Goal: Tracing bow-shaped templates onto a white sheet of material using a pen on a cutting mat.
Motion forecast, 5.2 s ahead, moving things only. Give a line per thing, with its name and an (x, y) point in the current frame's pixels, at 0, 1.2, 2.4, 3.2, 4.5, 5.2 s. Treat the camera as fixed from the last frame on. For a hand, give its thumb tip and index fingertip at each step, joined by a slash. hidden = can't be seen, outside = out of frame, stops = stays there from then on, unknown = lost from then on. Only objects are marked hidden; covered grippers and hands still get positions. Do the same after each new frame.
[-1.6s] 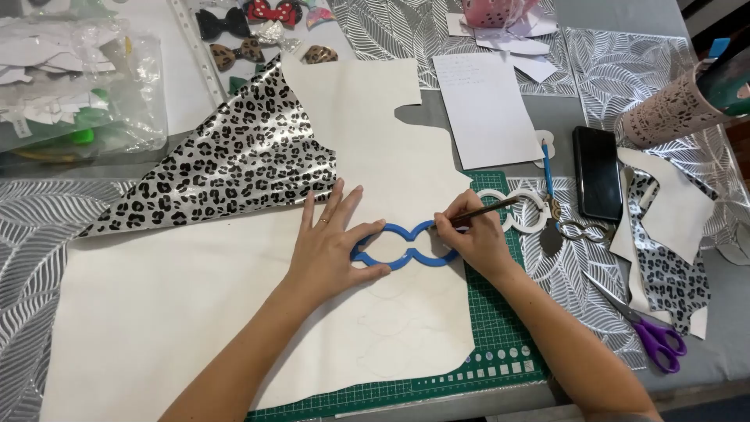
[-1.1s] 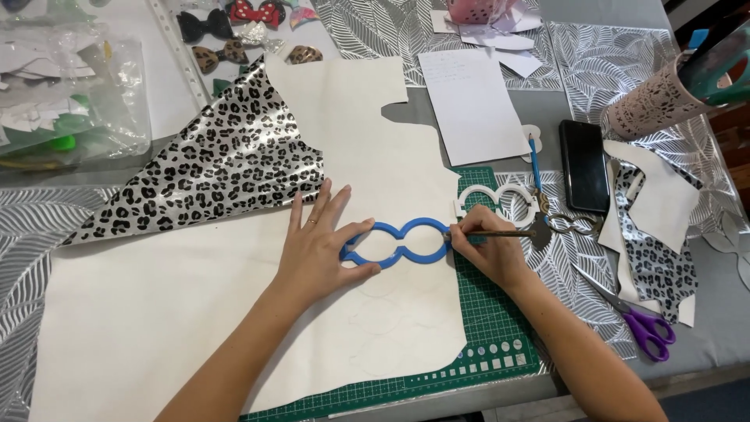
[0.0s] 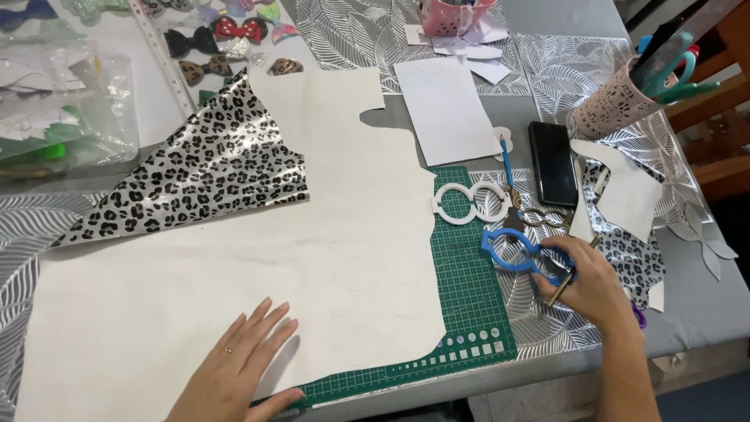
white bow template: (472, 203) (460, 198) (483, 143) (357, 309) (357, 316) (355, 315)
black and gold pencil: (564, 285) (471, 198) (506, 159) (435, 313) stops
large white sheet with leopard-print reverse: (267, 234) (269, 248) (334, 215) (315, 219) stops
left hand: (303, 394)/(296, 324) (338, 315)/(346, 315) (225, 165)/(204, 149) (351, 340)/(324, 285) (337, 348)/(313, 303) (343, 349)/(314, 299)
right hand: (538, 281)/(544, 245) (443, 197)/(444, 189) (469, 171)/(494, 137) (405, 318)/(396, 289) stops

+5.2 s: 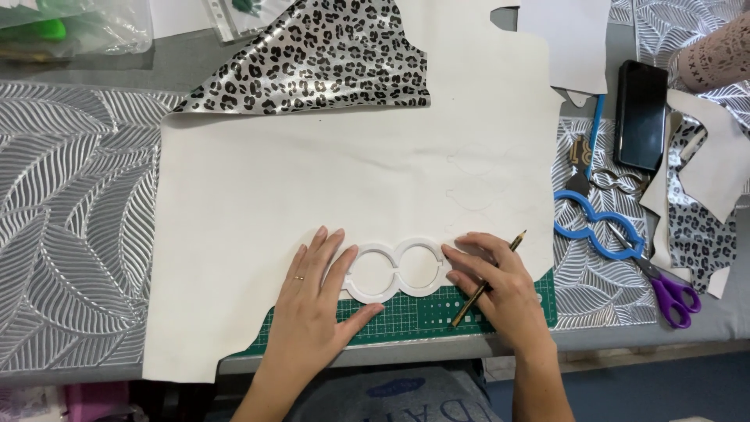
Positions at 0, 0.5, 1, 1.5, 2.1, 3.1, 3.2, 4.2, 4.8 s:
white bow template: (395, 270) (395, 272) (374, 272) (373, 269) (391, 268) (396, 268) (397, 268) (396, 269) (393, 262)
black and gold pencil: (489, 279) (519, 293) (415, 258) (417, 253) (451, 286) (466, 262) (466, 260) (505, 277) (417, 282)
right hand: (455, 275)/(446, 249) (521, 293)/(475, 257) (372, 266)/(383, 264) (368, 263)/(386, 260) (405, 262)/(417, 269) (421, 258)/(435, 258) (420, 258)/(434, 258) (457, 257)/(473, 264) (371, 280)/(382, 281)

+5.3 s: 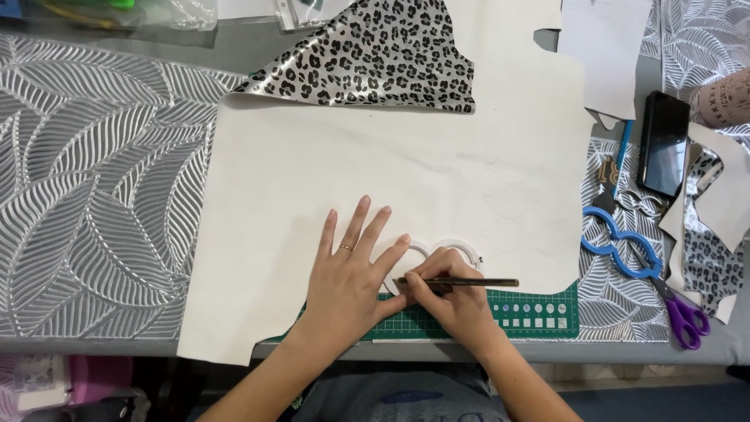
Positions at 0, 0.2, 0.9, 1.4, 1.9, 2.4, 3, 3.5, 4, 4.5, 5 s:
white bow template: (430, 260) (425, 266) (430, 266) (433, 267) (434, 268) (433, 266) (432, 266) (401, 206) (401, 170) stops
black and gold pencil: (458, 281) (463, 248) (469, 238) (505, 275) (500, 287) (503, 240) (504, 230) (590, 250) (497, 312) (481, 310) (486, 314)
left hand: (416, 291)/(406, 241) (418, 297)/(407, 240) (418, 296)/(409, 238) (420, 296)/(406, 240) (420, 297)/(407, 239) (418, 295)/(407, 239) (415, 296)/(406, 238) (395, 245)/(374, 170) (377, 201)/(375, 135) stops
right hand: (411, 278)/(423, 281) (425, 270)/(438, 268) (434, 258)/(448, 254) (459, 269)/(475, 271) (453, 276)/(466, 277) (468, 261)/(483, 258) (472, 248)/(486, 246) (552, 239)/(564, 240) (463, 273)/(469, 284) (448, 272)/(453, 282) (456, 271)/(459, 282)

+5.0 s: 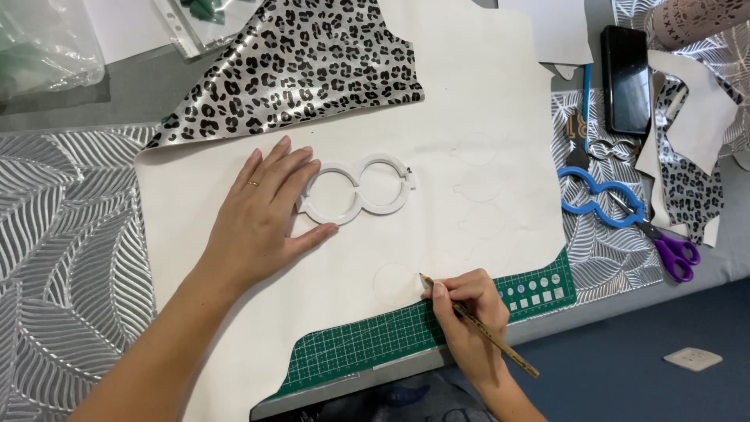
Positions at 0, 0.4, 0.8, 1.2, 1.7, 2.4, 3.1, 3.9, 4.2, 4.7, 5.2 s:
white bow template: (356, 189) (357, 188) (357, 189) (353, 192) (353, 191) (353, 191) (355, 189) (357, 186) (357, 188) (418, 238) (418, 237)
black and gold pencil: (479, 326) (474, 329) (484, 330) (438, 331) (430, 330) (434, 330) (521, 303) (520, 305) (544, 301) (510, 244) (512, 242)
left hand: (335, 229)/(317, 163) (333, 229)/(317, 163) (333, 229)/(317, 163) (331, 229)/(313, 165) (332, 230)/(314, 165) (332, 229)/(314, 164) (331, 230)/(316, 162) (331, 227)/(316, 161) (331, 230)/(317, 163) (399, 278)/(384, 213) (400, 279)/(386, 214)
right hand: (440, 287)/(445, 297) (433, 294)/(441, 303) (444, 291)/(452, 303) (392, 299)/(401, 310) (383, 300)/(393, 309) (389, 301)/(398, 315) (479, 267)/(488, 278) (478, 268)/(491, 279) (504, 263)/(519, 266) (466, 243)/(461, 206) (465, 241)/(462, 212)

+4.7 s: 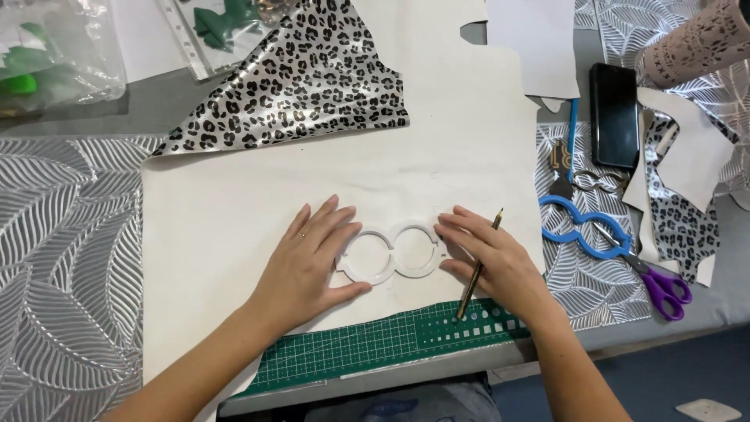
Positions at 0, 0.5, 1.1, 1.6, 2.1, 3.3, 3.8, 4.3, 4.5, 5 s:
white bow template: (391, 253) (392, 253) (392, 250) (393, 250) (391, 249) (376, 251) (387, 245) stops
black and gold pencil: (479, 265) (481, 263) (481, 260) (482, 259) (495, 256) (409, 229) (443, 260) (461, 227) (456, 223) (457, 221)
right hand: (438, 262)/(434, 226) (437, 259)/(436, 231) (438, 254)/(437, 229) (439, 252)/(439, 231) (459, 247)/(450, 221) (363, 237)/(378, 232) (394, 246)/(407, 251) (417, 222)/(432, 227) (411, 225)/(430, 228) (411, 219)/(427, 222)

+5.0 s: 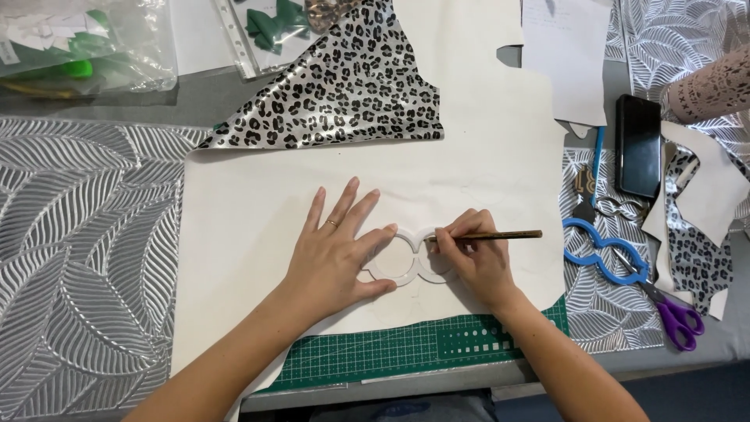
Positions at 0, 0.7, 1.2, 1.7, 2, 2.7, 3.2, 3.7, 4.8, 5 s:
white bow template: (416, 254) (415, 255) (404, 249) (406, 251) (406, 256) (415, 256) (417, 257) (416, 258) (415, 256) (377, 216)
black and gold pencil: (483, 236) (511, 259) (435, 253) (436, 256) (435, 225) (448, 213) (485, 257) (480, 258) (505, 200) (555, 210)
left hand: (392, 289)/(393, 233) (392, 288)/(392, 232) (390, 289)/(393, 234) (388, 288)/(393, 235) (390, 290)/(392, 234) (394, 291)/(392, 233) (396, 292)/(393, 235) (396, 292)/(393, 235) (395, 292)/(393, 233) (362, 249)/(349, 190)
right hand: (437, 231)/(453, 235) (469, 243)/(484, 250) (388, 260)/(406, 257) (388, 265)/(406, 262) (405, 254)/(421, 245) (416, 234)/(429, 226) (440, 253)/(458, 255) (437, 254)/(454, 256) (467, 215)/(482, 207) (522, 207)/(534, 202)

